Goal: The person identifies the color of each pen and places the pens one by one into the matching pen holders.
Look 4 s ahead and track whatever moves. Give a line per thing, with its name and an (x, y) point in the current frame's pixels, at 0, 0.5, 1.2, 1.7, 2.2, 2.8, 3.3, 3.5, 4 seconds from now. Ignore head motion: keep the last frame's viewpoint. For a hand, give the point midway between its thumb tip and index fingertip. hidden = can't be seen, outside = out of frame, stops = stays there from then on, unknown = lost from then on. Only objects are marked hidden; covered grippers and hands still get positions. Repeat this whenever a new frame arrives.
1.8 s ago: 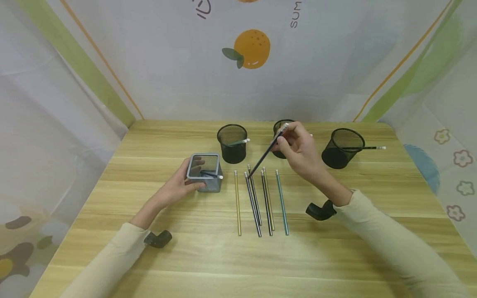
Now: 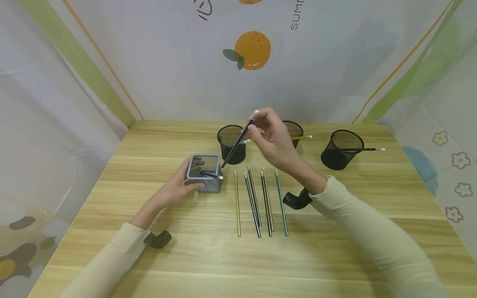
dark blue pencil: (239, 139) (230, 139) (220, 153) (209, 178) stops
right hand: (246, 125) (235, 125) (222, 140) (219, 145) (237, 144) (255, 149) (266, 154) (271, 156) (278, 164)

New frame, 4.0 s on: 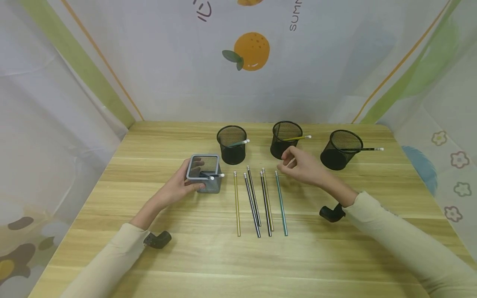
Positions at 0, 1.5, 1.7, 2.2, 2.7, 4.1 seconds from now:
teal pencil: (281, 204) (285, 203) (286, 204) (289, 203) (293, 202) (292, 187)
right hand: (277, 164) (278, 187) (278, 187) (279, 186) (282, 184) (281, 168)

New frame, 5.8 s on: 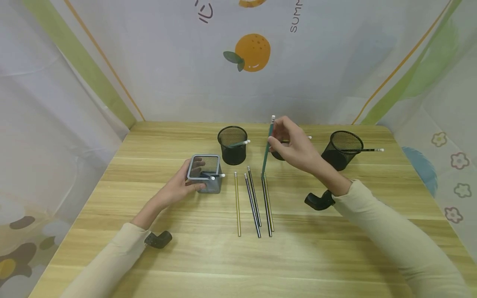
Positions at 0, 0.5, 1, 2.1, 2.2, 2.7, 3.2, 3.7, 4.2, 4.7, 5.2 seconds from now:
teal pencil: (268, 147) (262, 142) (256, 140) (249, 118) (248, 117) (241, 124) (239, 129) (236, 138) (238, 144) stops
right hand: (267, 136) (261, 132) (255, 130) (249, 111) (248, 110) (239, 115) (236, 121) (234, 127) (238, 127) (254, 128) (264, 129)

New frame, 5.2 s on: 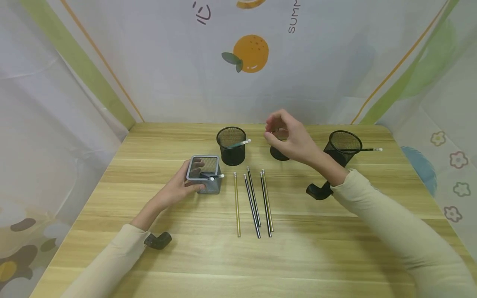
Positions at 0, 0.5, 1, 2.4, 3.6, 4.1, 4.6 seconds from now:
right hand: (263, 130) (268, 136) (271, 149) (265, 183) (267, 186) stops

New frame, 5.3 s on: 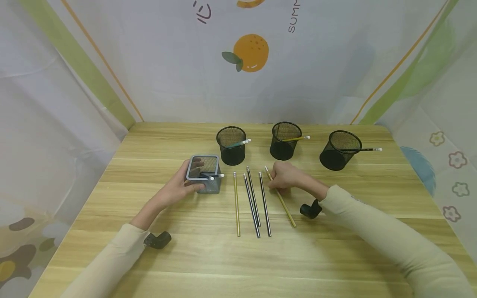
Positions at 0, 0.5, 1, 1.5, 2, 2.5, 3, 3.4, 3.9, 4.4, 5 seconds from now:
yellow pencil: (280, 197) (280, 193) (276, 184) (278, 174) (278, 166) (277, 157) (278, 149) (281, 143) (289, 131) (295, 123) (302, 110)
right hand: (273, 185) (273, 181) (268, 170) (271, 160) (272, 152) (273, 144) (276, 140) (280, 134) (289, 121) (295, 112) (303, 99)

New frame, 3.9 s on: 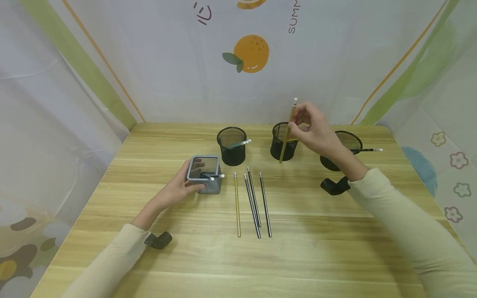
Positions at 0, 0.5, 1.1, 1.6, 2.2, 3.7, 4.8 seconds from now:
yellow pencil: (288, 131) (294, 122) (301, 110) (302, 110) (298, 116) (289, 141) (289, 141)
right hand: (289, 121) (295, 112) (302, 99) (304, 99) (299, 107) (299, 114) (286, 132)

